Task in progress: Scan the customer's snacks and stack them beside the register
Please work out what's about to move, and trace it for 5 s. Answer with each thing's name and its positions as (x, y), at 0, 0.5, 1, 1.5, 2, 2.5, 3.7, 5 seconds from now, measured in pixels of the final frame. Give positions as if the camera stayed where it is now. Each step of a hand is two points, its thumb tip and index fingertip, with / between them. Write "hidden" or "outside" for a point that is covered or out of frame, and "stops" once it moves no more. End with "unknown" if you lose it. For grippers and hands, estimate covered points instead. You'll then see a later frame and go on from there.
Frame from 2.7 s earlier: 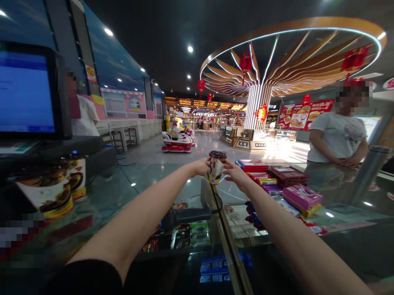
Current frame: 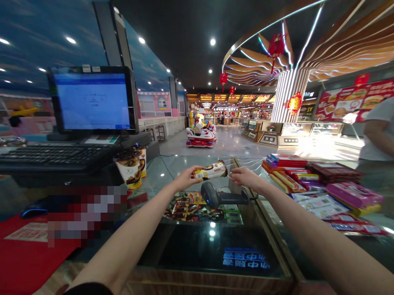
left hand: (201, 181)/(203, 169) (196, 185)/(196, 171) (196, 186)/(196, 174) (200, 181)/(198, 169) (200, 181)/(199, 167) (199, 181)/(200, 168) (199, 181)/(199, 169) (203, 184)/(201, 176)
right hand: (230, 178)/(228, 173) (228, 209)/(220, 188) (225, 207)/(217, 193) (233, 199)/(224, 189) (231, 199)/(225, 190) (234, 199)/(228, 189) (234, 207)/(225, 191) (235, 171)/(228, 162)

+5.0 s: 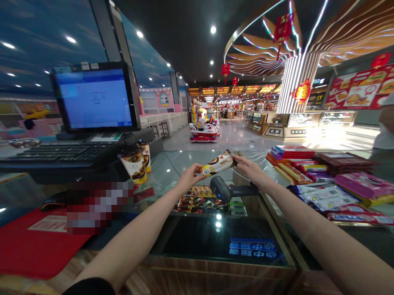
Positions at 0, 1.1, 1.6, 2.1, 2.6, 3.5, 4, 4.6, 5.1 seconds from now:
white and yellow cup with dark lid: (218, 165) (199, 162) (194, 164) (188, 164) (167, 162) (159, 161) (164, 165) (163, 161) hidden
left hand: (206, 178)/(204, 170) (192, 155)/(197, 148) (189, 155)/(190, 151) (182, 154)/(186, 152) (160, 152)/(164, 153) (157, 152)/(164, 149) (164, 162)/(170, 162) (165, 155)/(166, 156) (168, 152)/(169, 152)
right hand: (238, 164)/(231, 155) (211, 154)/(202, 148) (205, 158)/(198, 147) (198, 160)/(191, 148) (177, 157)/(170, 150) (198, 156)/(193, 142) (241, 171)/(234, 156) (255, 170)/(248, 156) (254, 172)/(248, 158)

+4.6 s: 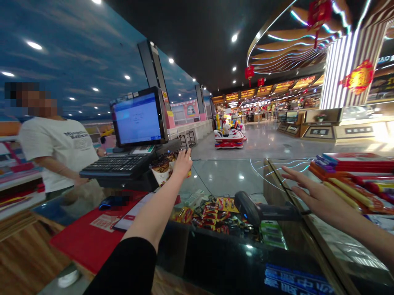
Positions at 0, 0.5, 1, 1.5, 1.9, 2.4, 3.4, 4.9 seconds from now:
white and yellow cup with dark lid: (187, 170) hidden hidden hidden hidden (185, 158) stops
orange and gold snack bar: (353, 194) (353, 194) (353, 194) (353, 194) (353, 194) (353, 194) (341, 181) (269, 175)
left hand: (190, 163)/(191, 164) (193, 160)/(194, 160) (191, 158)/(192, 157) (190, 159)/(191, 157) (189, 158)/(191, 157) (199, 163)/(204, 160) (223, 176)/(224, 169) (234, 171)/(236, 172)

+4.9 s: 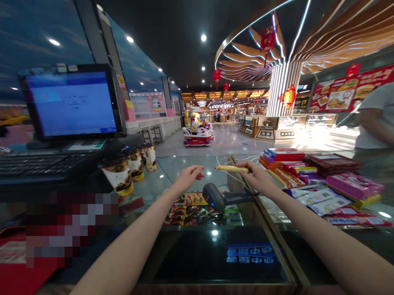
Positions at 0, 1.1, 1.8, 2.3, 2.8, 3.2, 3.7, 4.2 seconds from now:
black handheld barcode scanner: (223, 197) (223, 197) (223, 197) (223, 197) (220, 198) (224, 185) stops
orange and gold snack bar: (232, 169) (218, 174) (211, 176) (200, 178) stops
left hand: (202, 168)/(204, 169) (213, 176)/(210, 172) (202, 178)/(198, 173) (192, 183)/(192, 176) (190, 184)/(191, 179) stops
right hand: (241, 172)/(237, 168) (235, 177)/(227, 162) (233, 180)/(225, 170) (235, 189)/(226, 181) (234, 205)/(222, 191) (235, 194)/(227, 184) (236, 191)/(229, 183) (236, 192)/(231, 184)

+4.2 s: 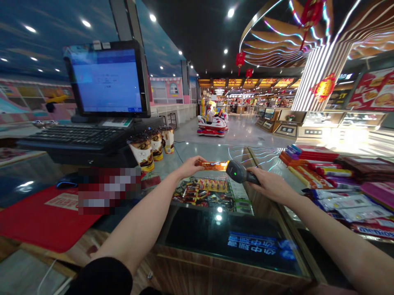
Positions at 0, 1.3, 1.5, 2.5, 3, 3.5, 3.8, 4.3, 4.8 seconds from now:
black handheld barcode scanner: (241, 174) (240, 181) stops
orange and gold snack bar: (213, 166) (212, 163) (212, 164) (199, 162) (190, 162) (180, 163) (167, 171) hidden hidden
left hand: (205, 169)/(206, 164) (205, 167)/(206, 162) (205, 167)/(206, 162) (193, 164)/(190, 164) unknown
right hand: (251, 182)/(246, 174) (251, 190)/(243, 178) (250, 190)/(243, 176) (256, 172)/(248, 171) (256, 173)/(249, 170) (257, 174)/(250, 170) (257, 174)/(251, 171) (259, 173)/(253, 169) (261, 171)/(254, 169)

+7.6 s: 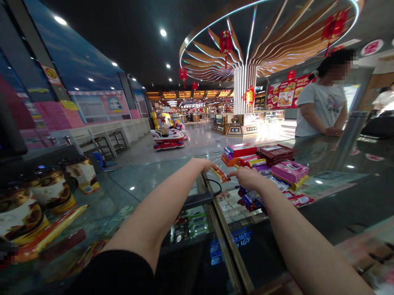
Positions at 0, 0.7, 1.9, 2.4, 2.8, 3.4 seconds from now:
black handheld barcode scanner: (196, 200) (196, 200) (196, 200) (183, 207) (183, 199) (186, 195)
orange and gold snack bar: (219, 173) (180, 180) (144, 200) (143, 199) (146, 199) (148, 198)
left hand: (204, 172)/(217, 170) (170, 182)/(174, 180) (135, 210)/(142, 198) (137, 210)/(143, 196) stops
right hand: (240, 178)/(228, 176) (227, 179)/(220, 178) (203, 191)/(195, 185) (195, 214)/(182, 195) (194, 207)/(185, 197) (191, 206)/(188, 198)

